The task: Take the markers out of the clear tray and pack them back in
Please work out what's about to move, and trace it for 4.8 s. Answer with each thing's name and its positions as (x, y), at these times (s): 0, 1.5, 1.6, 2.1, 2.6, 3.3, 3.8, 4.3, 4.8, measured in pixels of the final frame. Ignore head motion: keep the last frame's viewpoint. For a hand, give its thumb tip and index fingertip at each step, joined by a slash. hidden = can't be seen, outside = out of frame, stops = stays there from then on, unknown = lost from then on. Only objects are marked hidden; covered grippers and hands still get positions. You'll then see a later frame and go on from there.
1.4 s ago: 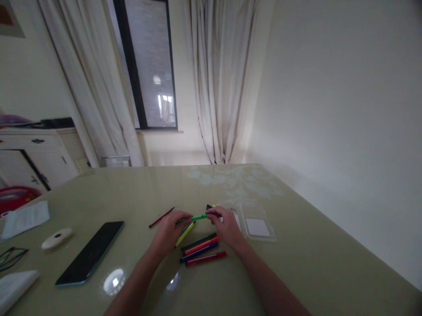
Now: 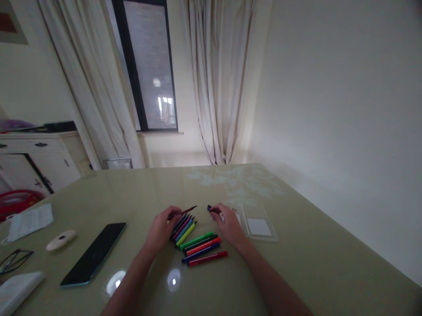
brown marker: (183, 212) (195, 224) stops
pink marker: hidden hidden hidden hidden hidden (175, 220) (170, 218) (191, 212) (198, 216)
left hand: (179, 214)/(181, 214) (182, 223)/(183, 224) (176, 217)/(177, 219) (167, 218)/(168, 221) (171, 220)/(173, 220) (175, 219)/(175, 221) (165, 217)/(167, 219) (187, 214)/(188, 215) (192, 218)/(196, 219)
right hand: (213, 212)/(209, 212) (215, 216)/(213, 218) (214, 217)/(213, 219) (216, 219)/(215, 221) (218, 220)/(215, 222) (218, 203)/(217, 199) (217, 204)/(218, 200) (213, 208)/(211, 206) (210, 212)/(208, 211)

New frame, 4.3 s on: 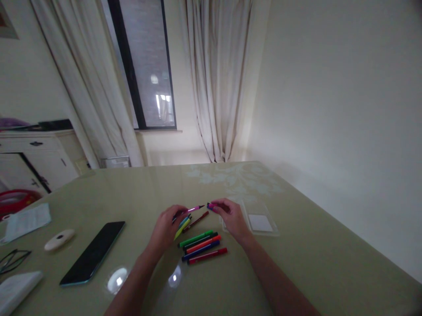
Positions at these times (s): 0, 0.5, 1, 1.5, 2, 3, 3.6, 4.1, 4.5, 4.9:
pink marker: (191, 210) (198, 214) (200, 226) (201, 234) stops
magenta marker: hidden hidden hidden hidden (180, 218) (193, 217) (200, 217) (199, 230) stops
left hand: (187, 213)/(188, 213) (192, 216)/(196, 217) (194, 220)/(196, 225) (196, 225)/(198, 231) (182, 224)/(179, 225) (190, 218)/(192, 220) (193, 219)/(196, 220) (193, 224)/(192, 226) (169, 218)/(169, 220) (170, 218)/(170, 218)
right hand: (213, 206)/(211, 204) (210, 210)/(207, 208) (211, 217)/(209, 216) (216, 213)/(215, 211) (215, 214)/(214, 215) (209, 211)/(206, 212) (209, 213)/(206, 214) (216, 213)/(208, 207) (213, 215)/(210, 214) (212, 211)/(208, 209)

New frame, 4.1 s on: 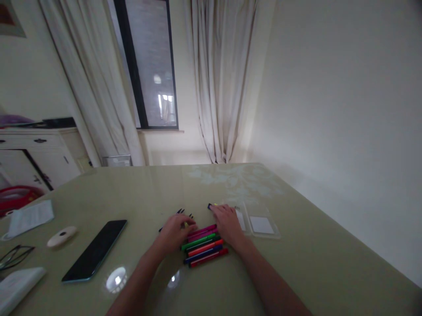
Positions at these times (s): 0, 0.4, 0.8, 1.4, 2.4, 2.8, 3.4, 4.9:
purple marker: hidden (175, 217) (174, 217) (192, 217) (202, 226) stops
black marker: (175, 220) (175, 220) (175, 220) (175, 220) (175, 220) (179, 216) (174, 217) (202, 220)
left hand: (194, 225)/(193, 226) (170, 217)/(170, 219) (171, 217)/(171, 217) (192, 217)/(194, 217) (200, 226)/(201, 229) (182, 223)/(182, 222) (170, 218)/(171, 219) (198, 221)/(200, 221)
right hand: (217, 214)/(209, 208) (214, 216)/(211, 215) (213, 212)/(209, 210) (210, 213)/(206, 211) (217, 208)/(212, 208) (214, 214)/(208, 211) (213, 211)/(209, 209) (204, 219)/(199, 218)

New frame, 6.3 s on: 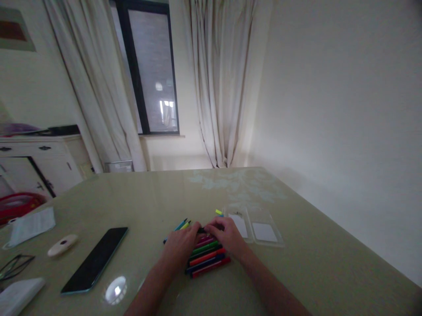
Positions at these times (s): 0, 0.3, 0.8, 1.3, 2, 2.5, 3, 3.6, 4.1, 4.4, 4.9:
black marker: (201, 230) (201, 230) (201, 230) (204, 235) (197, 243) stops
light blue marker: (176, 230) (176, 230) (176, 230) (176, 230) (178, 227) (192, 221) (198, 223) (204, 226) (201, 232) (201, 234) (201, 236)
left hand: (199, 233)/(198, 232) (201, 233)/(200, 231) (200, 230)/(202, 229) (202, 232)/(204, 233) (175, 223)/(177, 226) (188, 219)/(192, 219) (194, 222)/(197, 222) (198, 226)/(201, 228) (197, 233)/(201, 230) (200, 234)/(203, 234) (205, 234)/(205, 239)
right hand: (205, 227)/(206, 233) (205, 227)/(207, 233) (217, 214)/(215, 213) (216, 220)/(213, 222) (218, 220)/(212, 218) (211, 217)/(208, 213) (212, 217)/(208, 214) (209, 221)/(208, 221) (203, 232)/(202, 229) (203, 230)/(206, 229) (203, 229)/(208, 233)

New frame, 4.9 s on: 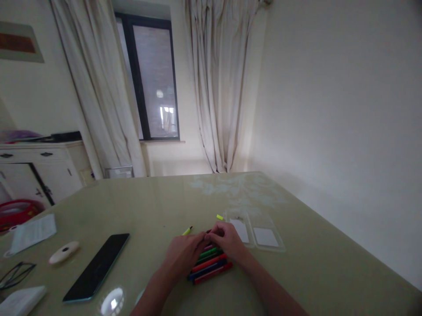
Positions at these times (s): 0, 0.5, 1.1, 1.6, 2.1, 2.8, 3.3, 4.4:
bright green marker: (206, 254) (206, 254) (206, 254) (206, 254) (206, 254) (206, 254) (206, 254) (223, 250)
light blue marker: (203, 241) (203, 243) (201, 246) (209, 240) (204, 248) (204, 248) (204, 248) (218, 243)
yellow marker: (187, 231) (187, 231) (187, 231) (187, 231) (186, 227) (204, 229) (191, 229) (187, 237)
red marker: (212, 274) (212, 274) (212, 274) (212, 274) (212, 274) (212, 274) (212, 274) (220, 269)
dark blue marker: (208, 269) (208, 269) (208, 269) (208, 269) (208, 269) (208, 269) (208, 269) (216, 265)
orange marker: (209, 263) (209, 263) (209, 263) (209, 263) (209, 263) (209, 263) (209, 263) (218, 259)
yellow marker cap: (220, 217) (220, 217) hidden hidden (214, 222) (211, 228) (197, 227) (199, 232)
left hand: (207, 239)/(206, 244) (207, 245)/(206, 242) (207, 243)/(203, 244) (208, 239)/(208, 233) (184, 229)/(186, 230) (202, 230)/(203, 233) (188, 227)/(189, 232) (223, 276)/(221, 238)
right hand: (205, 235)/(210, 239) (202, 234)/(208, 243) (214, 222)/(213, 220) (219, 226)/(214, 225) (213, 224)/(210, 217) (209, 229)/(209, 227) (229, 212)/(226, 208) (231, 218)/(230, 215)

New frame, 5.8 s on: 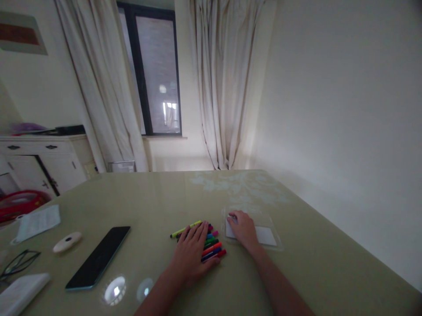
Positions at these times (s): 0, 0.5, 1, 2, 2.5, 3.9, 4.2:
bright green marker: (211, 243) (211, 243) (211, 243) (194, 230) hidden (184, 236) (184, 236)
pink marker: (214, 233) (215, 234) (214, 235) (202, 224) (201, 220) (197, 221) (197, 221)
purple marker: hidden hidden hidden (196, 218) (195, 216) (188, 219) (188, 219)
light blue marker: (210, 237) (210, 238) (209, 238) (194, 223) (168, 236) (178, 231) (178, 231)
yellow marker: (186, 229) (186, 229) (186, 229) (175, 224) stops
red marker: (214, 256) (215, 257) (214, 258) (199, 241) (199, 234) (220, 223) (225, 228)
dark blue marker: (211, 254) (211, 254) (211, 255) (196, 238) (196, 233) (179, 255) (179, 255)
orange marker: (211, 249) (211, 249) (211, 249) (197, 234) hidden (186, 243) (186, 243)
clear plastic tray: (251, 230) (252, 230) (251, 231) (249, 231) (248, 230) (240, 239) (240, 239)
yellow marker cap: (198, 223) (198, 223) (198, 224) (188, 216) stops
left hand: (218, 260)/(210, 225) (219, 260)/(210, 225) (218, 260)/(210, 226) (201, 239)/(190, 217) (198, 235)/(199, 224) (215, 237)/(215, 230) (221, 266)/(218, 235)
right hand: (229, 218)/(228, 215) (230, 218)/(229, 215) (229, 219)/(228, 216) (228, 220)/(226, 217) (226, 220)/(225, 217) (226, 209)/(225, 203) (223, 213)/(224, 209)

